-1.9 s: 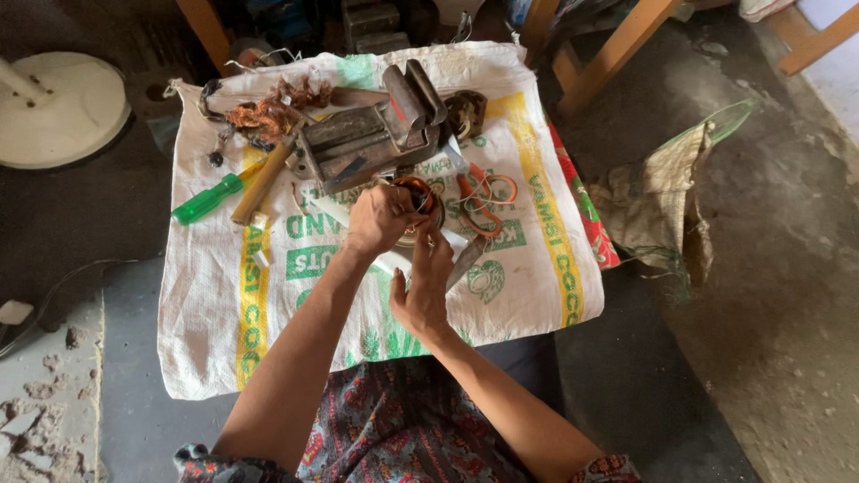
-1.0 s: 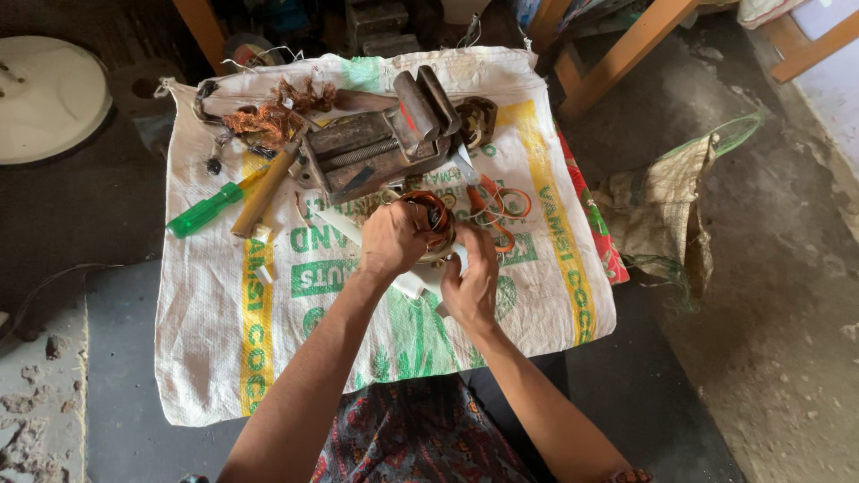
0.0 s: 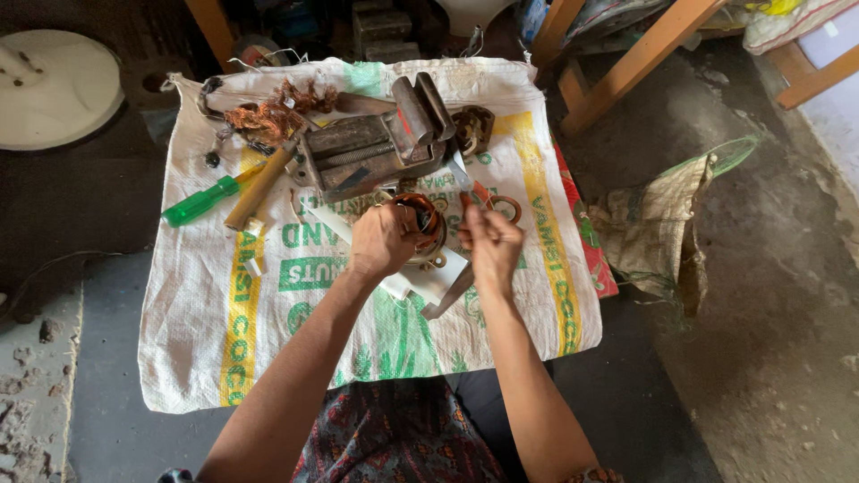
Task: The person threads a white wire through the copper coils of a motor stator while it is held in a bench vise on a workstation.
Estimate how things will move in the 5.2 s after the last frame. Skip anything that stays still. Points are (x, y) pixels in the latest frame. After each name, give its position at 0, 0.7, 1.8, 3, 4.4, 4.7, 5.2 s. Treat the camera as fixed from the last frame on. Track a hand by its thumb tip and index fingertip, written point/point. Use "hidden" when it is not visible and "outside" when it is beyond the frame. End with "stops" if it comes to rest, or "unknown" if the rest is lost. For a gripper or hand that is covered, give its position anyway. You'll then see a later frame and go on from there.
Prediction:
thin white wire: (470, 225) (463, 224) (450, 215) (412, 247) (402, 250) stops
left hand: (415, 232)/(414, 227) (426, 235)/(405, 232) (422, 232)/(411, 227) (428, 231)/(410, 225) stops
right hand: (472, 215)/(467, 215) (485, 230)/(470, 197) (476, 208)/(478, 207) (486, 220)/(482, 200) (502, 278)/(495, 254) (457, 246)/(455, 243) (456, 240)/(471, 208)

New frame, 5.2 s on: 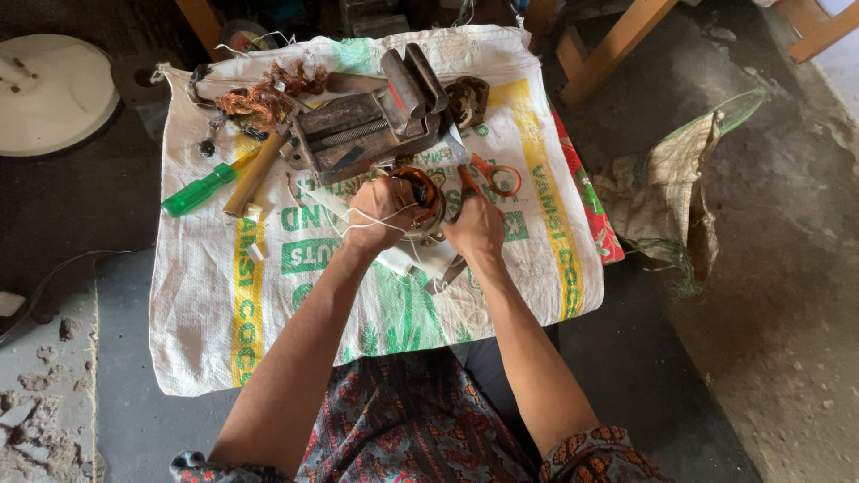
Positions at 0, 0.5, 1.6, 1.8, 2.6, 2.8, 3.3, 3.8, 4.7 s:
right hand: (457, 220)/(471, 186) (460, 264)/(464, 259) (462, 248)/(461, 248) (462, 245)/(459, 244) (441, 230)/(442, 231) (430, 227)/(436, 223) (441, 195)/(426, 179) (421, 189)/(410, 202) (421, 205)/(413, 203)

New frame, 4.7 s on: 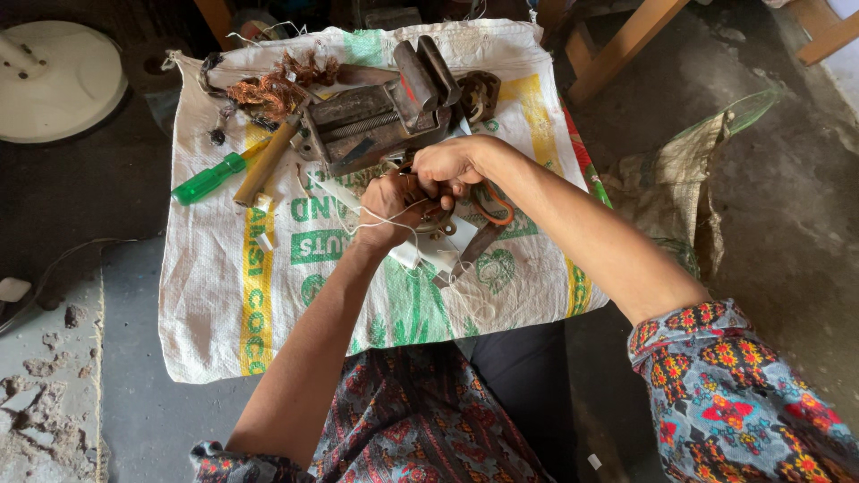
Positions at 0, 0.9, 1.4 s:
right hand: (435, 196)/(427, 194) (447, 240)/(454, 242) (450, 226)/(453, 228)

